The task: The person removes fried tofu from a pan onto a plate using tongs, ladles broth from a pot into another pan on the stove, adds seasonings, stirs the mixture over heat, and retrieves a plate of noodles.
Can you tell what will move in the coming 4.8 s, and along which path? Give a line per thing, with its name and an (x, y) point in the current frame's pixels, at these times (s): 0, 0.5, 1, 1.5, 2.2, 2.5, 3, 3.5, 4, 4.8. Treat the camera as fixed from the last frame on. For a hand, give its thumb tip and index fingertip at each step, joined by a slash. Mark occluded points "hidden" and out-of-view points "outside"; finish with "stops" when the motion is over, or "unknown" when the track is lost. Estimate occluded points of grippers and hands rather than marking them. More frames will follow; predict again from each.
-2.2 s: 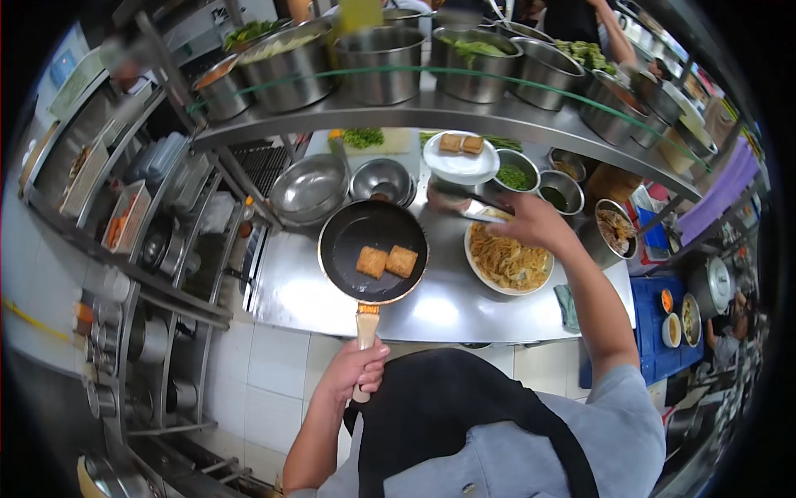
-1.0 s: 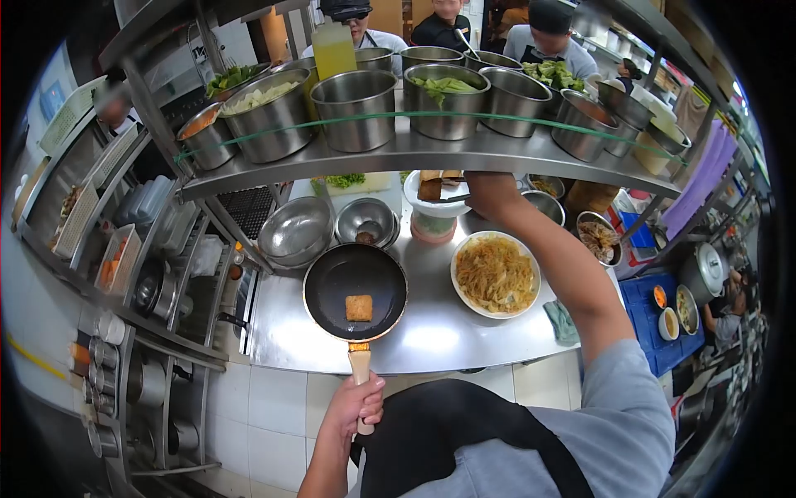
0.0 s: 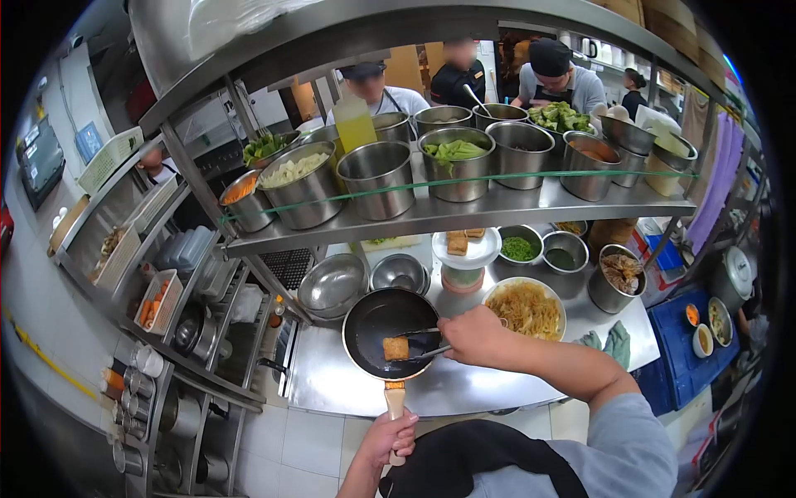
black frying pan with wooden handle: (392, 336) (415, 334) (416, 337) (414, 339) (410, 338) (410, 347) (390, 353) (395, 438) outside outside
metal tongs with black tips: (425, 344) (480, 292) (519, 244) (508, 243) (492, 357) (485, 391) (494, 372) (518, 392) (435, 468) (362, 470)
fried tofu square: (396, 349) (445, 292) (497, 241) (485, 242) hidden hidden hidden hidden hidden hidden
left hand: (414, 415)/(407, 420) (427, 411)/(423, 417) (430, 416)/(427, 419) (431, 417)/(426, 424) (412, 416)/(403, 424) (393, 425)/(384, 429) (400, 426)/(394, 437) (445, 467)/(450, 484) outside outside
right hand: (451, 353)/(455, 332) (501, 308)/(511, 288) (535, 235)/(536, 228) (525, 252)/(529, 231) (495, 388)/(509, 374) (478, 423)/(494, 415) (496, 403)/(508, 389) (534, 417)/(532, 402) (463, 484)/(460, 456) (372, 472)/(372, 462)

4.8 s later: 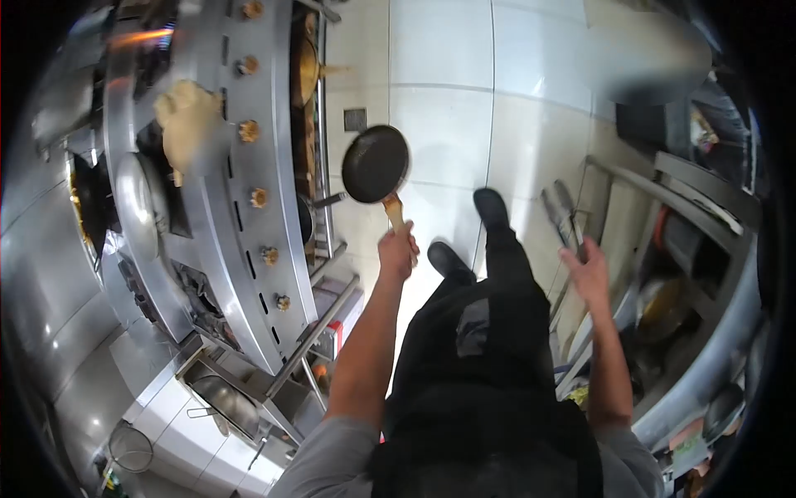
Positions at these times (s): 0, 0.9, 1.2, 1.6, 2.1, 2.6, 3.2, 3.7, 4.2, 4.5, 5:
metal tongs with black tips: (565, 220) (525, 244) (700, 339) hidden hidden hidden hidden hidden hidden hidden hidden
silver frying pan: (141, 205) (141, 205) (141, 205) (141, 205) (141, 205) (141, 205) (116, 188) (132, 40) stops
left hand: (410, 222)/(409, 233) (460, 322)/(452, 299) (462, 335)/(457, 314) unknown
right hand: (564, 251)/(577, 243) (545, 269)/(551, 256) (716, 361)/(717, 356) unknown

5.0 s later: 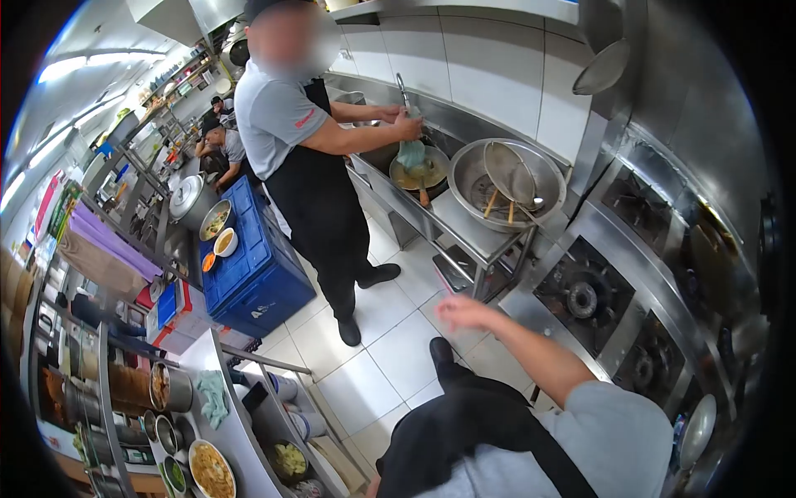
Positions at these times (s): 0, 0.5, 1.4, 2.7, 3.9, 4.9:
long steel ladle with wooden grip: (422, 184) (414, 175) (417, 171) (423, 150) (422, 154) (415, 150)
left hand: (389, 469)/(387, 469) (330, 339)/(333, 343) (369, 201)/(371, 203) (408, 120)/(411, 118) (428, 140)/(428, 139) (419, 135)/(417, 146)
right hand: (437, 315)/(436, 316) (408, 190)/(411, 194) (424, 207)/(430, 204) (432, 187)/(435, 183) (418, 186)/(424, 188) (409, 183)/(414, 185)

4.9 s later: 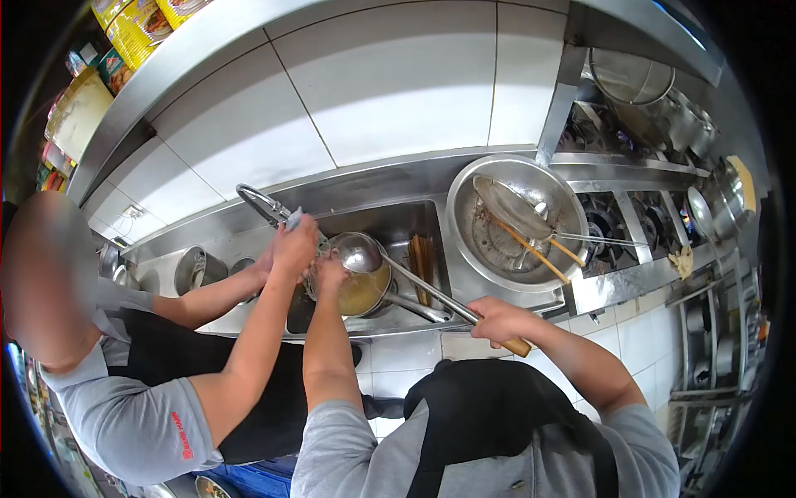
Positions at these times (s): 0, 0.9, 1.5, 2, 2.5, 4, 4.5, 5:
long steel ladle with wooden grip: (423, 286) (410, 284) (433, 282) (464, 302) (525, 303) (721, 276) (757, 188) (723, 120)
left hand: (336, 245)/(341, 257) (329, 245)/(333, 249) (350, 260)/(348, 260) (324, 226)/(320, 224) (445, 254)/(443, 239) (680, 319)/(674, 321) (720, 259)/(720, 265) (718, 262)/(716, 269)
right hand: (474, 333)/(475, 327) (460, 333)/(457, 329) (498, 332)/(495, 322) (527, 361)/(525, 349) (560, 384)/(565, 376) (718, 327)/(719, 326) (760, 219)/(760, 215) (731, 127)/(729, 124)

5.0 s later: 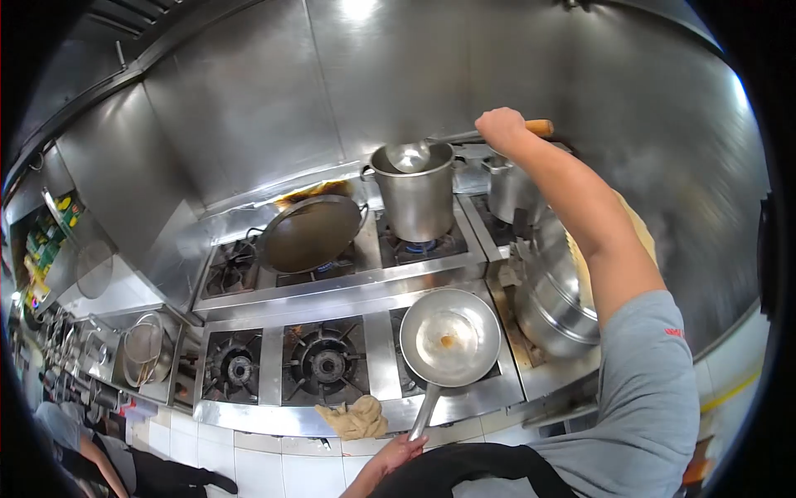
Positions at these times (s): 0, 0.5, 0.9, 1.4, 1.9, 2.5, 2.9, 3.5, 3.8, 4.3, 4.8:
long steel ladle with wooden grip: (458, 138) (444, 156) (447, 154) (475, 131) (522, 258) (506, 349) (505, 358) (518, 368) (497, 381) (492, 376) (505, 385)
crumpled tan cloth: (354, 418) (354, 418) (354, 418) (354, 418) (354, 418) (354, 418) (354, 418) (354, 418) (355, 414) (376, 399) (368, 409)
left hand: (427, 435)/(419, 447) (433, 441)/(426, 453) (435, 435)/(435, 444) (433, 426)/(434, 439) (438, 432)/(441, 443) (418, 437)/(432, 447) (384, 491)/(382, 490) (389, 480)/(385, 478) (384, 424)/(372, 411) (390, 413)/(389, 400) (440, 430)/(448, 434)
right hand: (492, 139)/(490, 133) (459, 143)/(455, 141) (475, 144)/(476, 139) (520, 131)/(532, 120) (609, 259)/(612, 247) (548, 381)/(548, 374) (530, 414)/(534, 409) (541, 413)/(546, 406) (529, 418)/(531, 414) (517, 419)/(522, 413) (523, 428)/(528, 419)

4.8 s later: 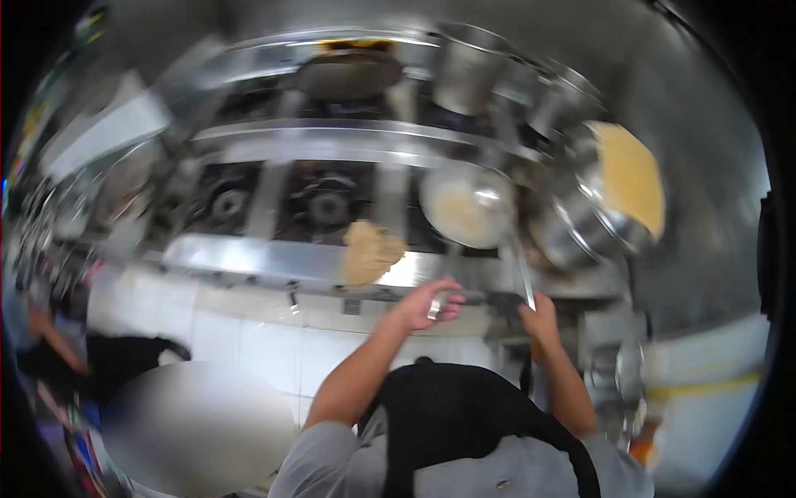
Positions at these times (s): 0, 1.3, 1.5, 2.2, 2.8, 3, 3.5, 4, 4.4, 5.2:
silver frying pan: (468, 207) (425, 225) (381, 243) (248, 283) (230, 241) (220, 233) (224, 227) (305, 212) (435, 203) (461, 203)
long steel ladle with wooden grip: (516, 256) (472, 252) (432, 270) (294, 289) (259, 245) (272, 248) (287, 250) (353, 258) (470, 251) (517, 273)
crumpled tan cloth: (371, 251) (371, 251) (371, 251) (371, 251) (371, 251) (371, 251) (371, 251) (371, 251) (371, 251) (422, 256)
left hand: (450, 281)/(456, 288) (431, 323)/(420, 336) (391, 341)/(381, 354) (282, 369)/(276, 383) (249, 317)/(243, 331) (239, 313)/(231, 326) (231, 315)/(225, 322) (280, 315)/(273, 323) (397, 293)/(384, 303) (435, 283)/(439, 267)
right hand: (525, 306)/(529, 300) (499, 304)/(500, 299) (462, 324)/(465, 323) (350, 334)/(352, 333) (306, 285)/(307, 283) (305, 283)/(305, 280) (308, 303)/(313, 300) (366, 329)/(374, 329) (468, 318)/(471, 318) (509, 339)/(512, 342)

